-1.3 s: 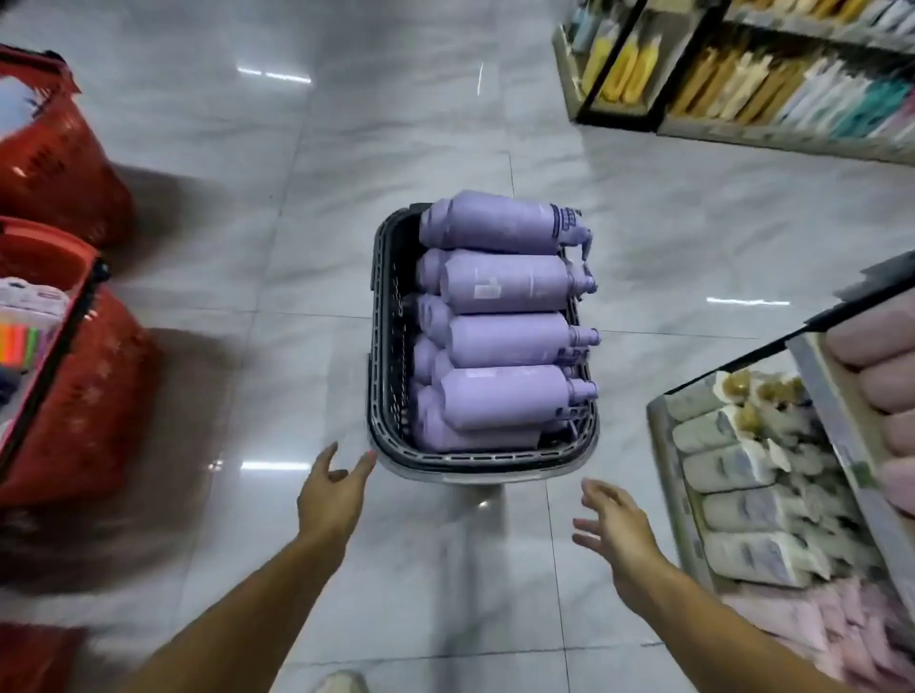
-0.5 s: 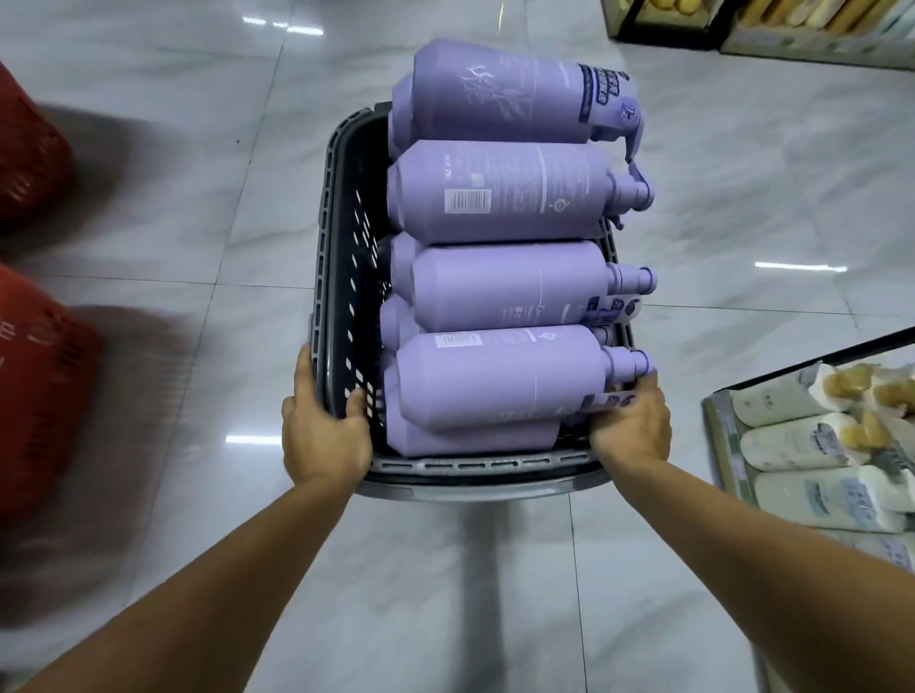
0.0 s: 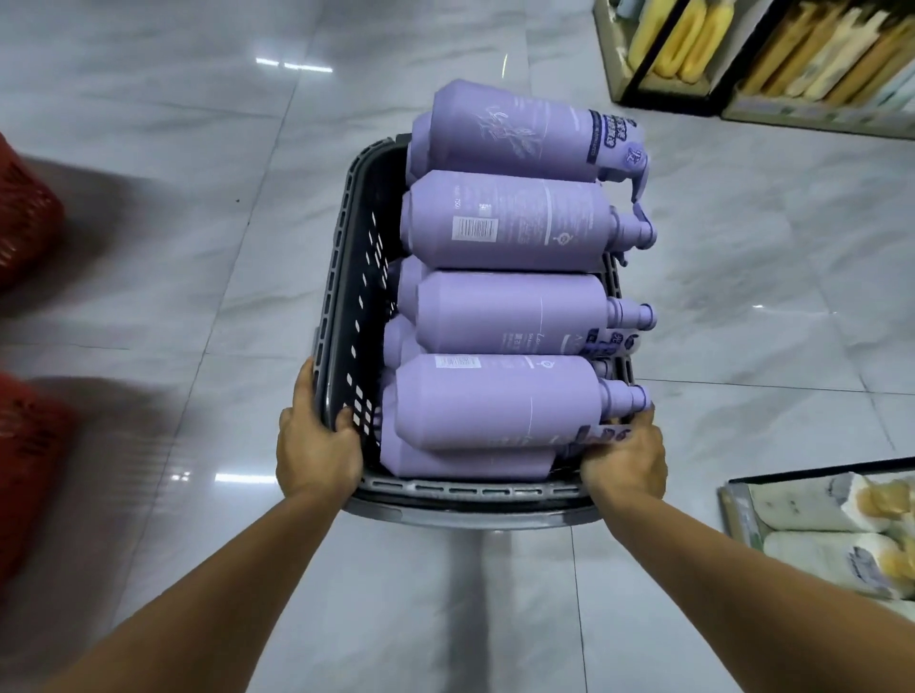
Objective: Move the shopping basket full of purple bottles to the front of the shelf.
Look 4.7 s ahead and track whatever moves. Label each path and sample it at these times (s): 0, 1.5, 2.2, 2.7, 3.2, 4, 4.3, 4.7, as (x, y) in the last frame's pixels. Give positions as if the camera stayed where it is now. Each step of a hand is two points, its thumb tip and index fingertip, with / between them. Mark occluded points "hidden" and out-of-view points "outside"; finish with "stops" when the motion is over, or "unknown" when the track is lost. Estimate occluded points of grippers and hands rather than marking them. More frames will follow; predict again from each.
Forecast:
dark gray shopping basket: (469, 343) (476, 5) outside outside outside outside outside outside
left hand: (342, 411)/(312, 356) (404, 57)/(386, 23) outside outside outside outside outside outside
right hand: (601, 430)/(623, 403) (554, 67)/(566, 60) outside outside outside outside outside outside

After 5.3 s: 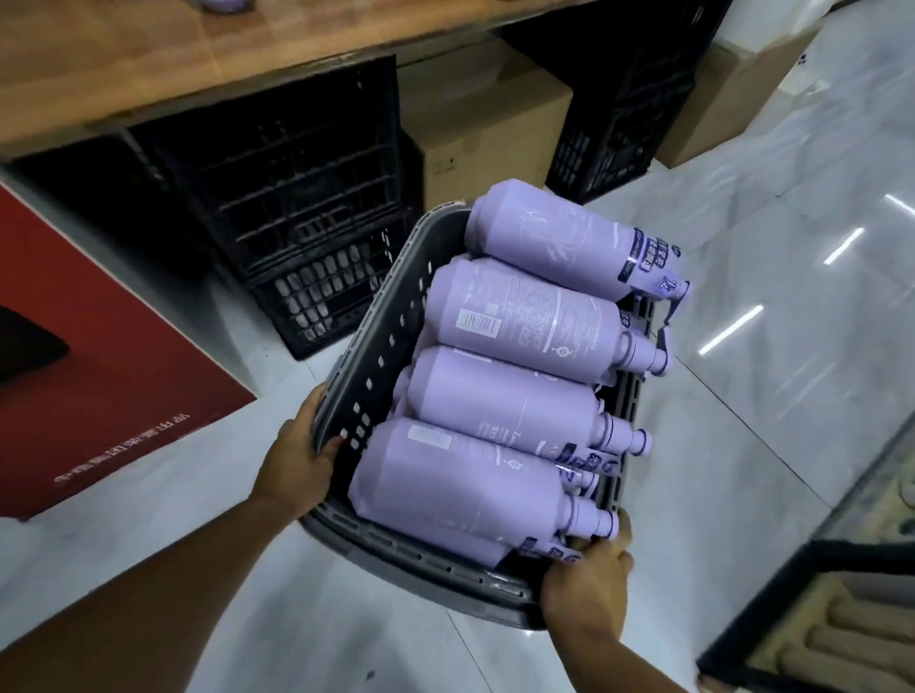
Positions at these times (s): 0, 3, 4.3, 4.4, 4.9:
dark gray shopping basket: (479, 421) (461, 377) (429, 348) (427, 345) (422, 321)
left hand: (339, 435)/(336, 380) (288, 359)/(274, 353) (267, 366)/(277, 371) (266, 357)/(280, 366) (255, 318)/(252, 337)
right hand: (563, 557)/(615, 507) (601, 285)/(597, 248) (594, 268)/(593, 252) (588, 264)/(587, 250) (554, 230)/(551, 210)

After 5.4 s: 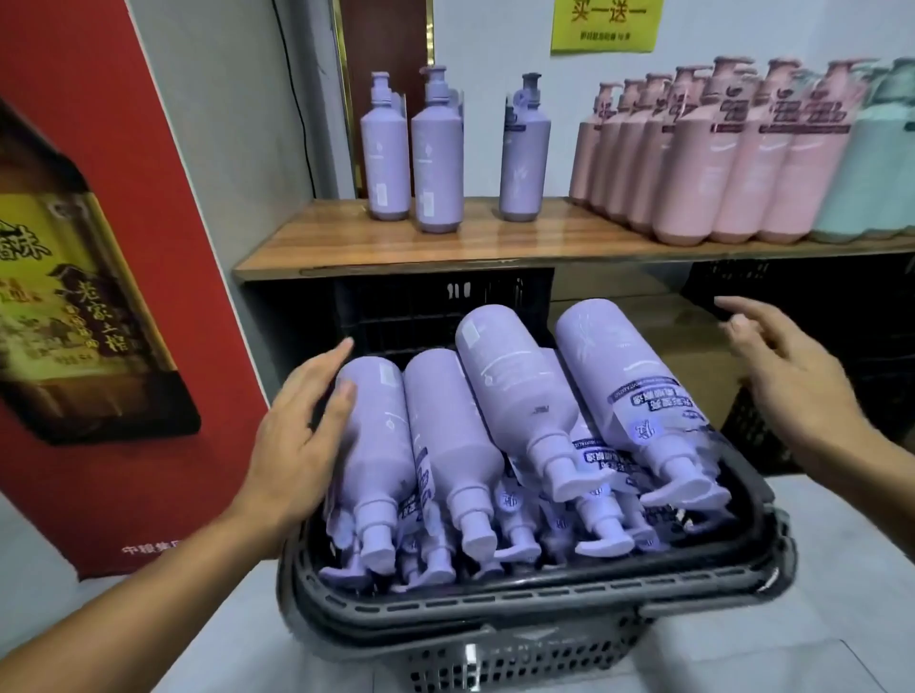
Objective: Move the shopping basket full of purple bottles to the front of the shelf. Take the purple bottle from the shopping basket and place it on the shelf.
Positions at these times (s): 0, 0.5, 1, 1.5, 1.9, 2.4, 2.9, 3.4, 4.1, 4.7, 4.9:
purple pump bottle: (385, 157) (385, 157) (385, 157) (385, 157) (385, 157) (391, 157) (392, 162) (387, 157) (384, 163) (356, 147) (341, 148)
purple pump bottle: (437, 161) (437, 161) (437, 161) (437, 161) (437, 161) (437, 160) (435, 159) (425, 152) (409, 155) (424, 149) (415, 141)
left hand: (353, 382)/(352, 339) (421, 421)/(417, 383) (516, 371)/(523, 320) (504, 216)/(518, 202) (370, 95)/(357, 90) (413, 95)/(380, 102) (396, 89)/(381, 99) (397, 80)/(378, 82) (388, 102)/(379, 94) (351, 93)/(344, 87) (334, 95)/(330, 85)
right hand: (725, 320)/(709, 307) (582, 372)/(576, 328) (585, 362)/(580, 322) (571, 336)/(567, 294) (426, 85)/(433, 74) (420, 94)/(449, 70) (423, 85)/(419, 74) (415, 86)/(396, 78) (397, 95)/(405, 82) (420, 97)/(419, 87) (412, 97)/(408, 85)

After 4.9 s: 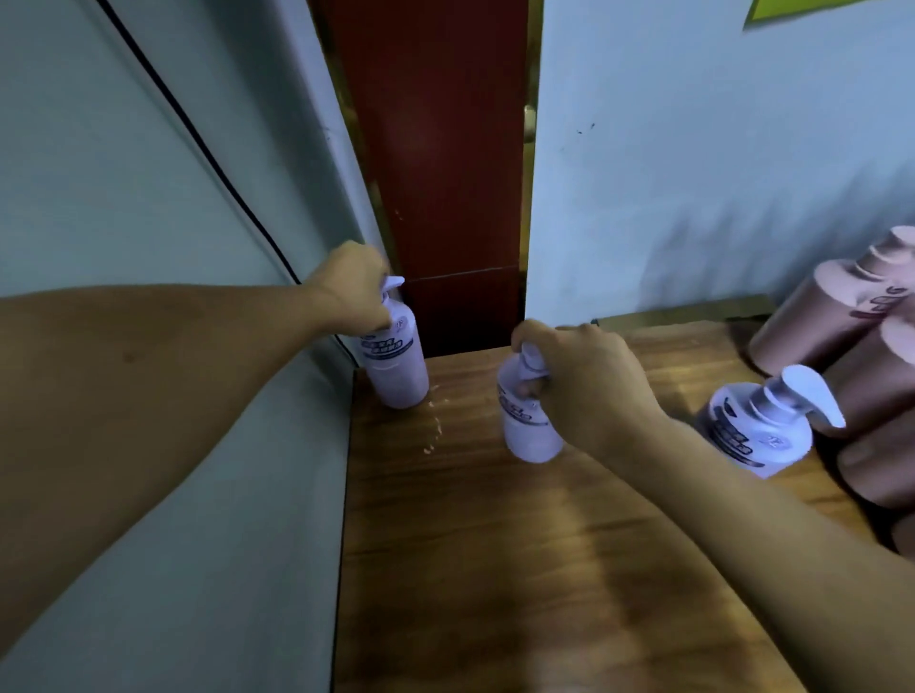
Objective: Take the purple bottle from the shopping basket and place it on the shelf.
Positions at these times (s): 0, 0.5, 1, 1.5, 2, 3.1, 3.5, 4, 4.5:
purple pump bottle: (392, 351) (362, 348) (360, 353) stops
purple pump bottle: (529, 406) (448, 356) (445, 345) (428, 344) stops
purple pump bottle: (753, 430) (753, 430) (753, 430) (753, 430) (753, 430) (522, 332) (478, 330) (480, 330) (471, 333)
left hand: (374, 308)/(368, 309) (352, 295)/(333, 302) (344, 305)/(328, 307) (344, 309)/(329, 306) (348, 309)/(339, 301) (347, 298)/(342, 295) (346, 301)/(345, 295) (342, 301)/(333, 306) (343, 300)/(334, 302)
right hand: (532, 373)/(524, 349) (433, 305)/(416, 286) (426, 318)/(406, 291) (411, 322)/(391, 296) (654, 248)/(648, 252) (525, 296)/(517, 280) (480, 292)/(467, 285) (488, 293)/(471, 289) (467, 309)/(466, 286)

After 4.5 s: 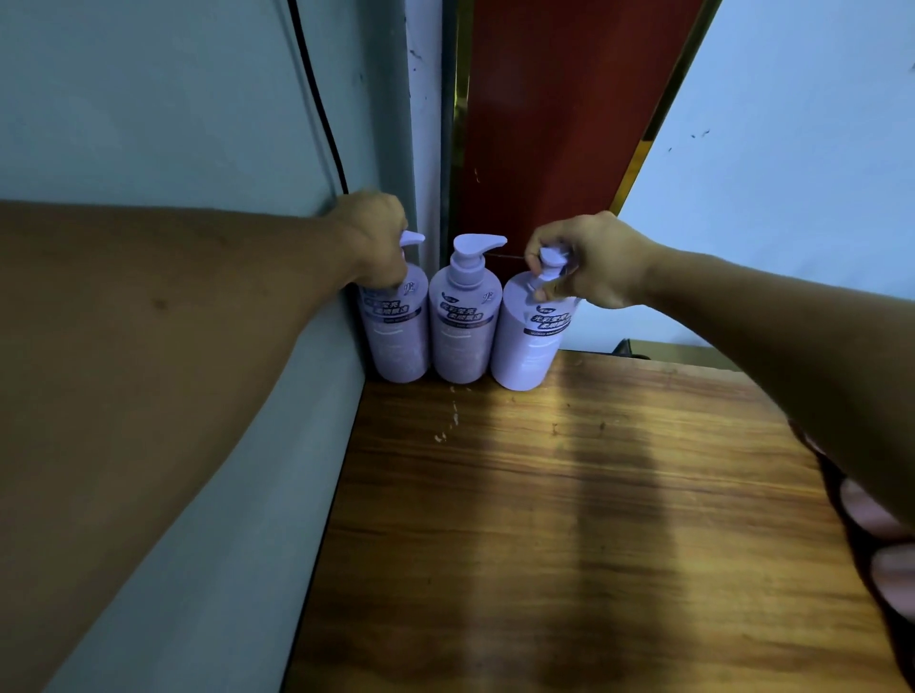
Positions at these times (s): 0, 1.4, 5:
purple pump bottle: (396, 321) (474, 689) (474, 689)
purple pump bottle: (532, 329) outside outside
left hand: (397, 255)/(385, 255) outside unknown
right hand: (532, 300)/(540, 275) outside unknown

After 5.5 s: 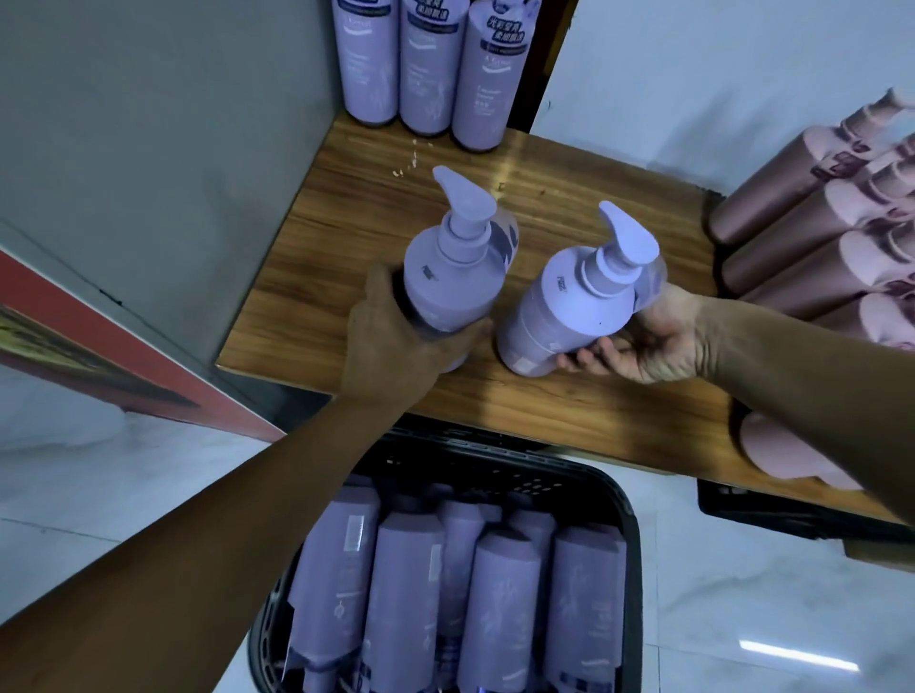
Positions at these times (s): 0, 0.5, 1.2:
purple pump bottle: hidden (452, 281) (432, 269)
purple pump bottle: hidden (561, 299) (531, 300)

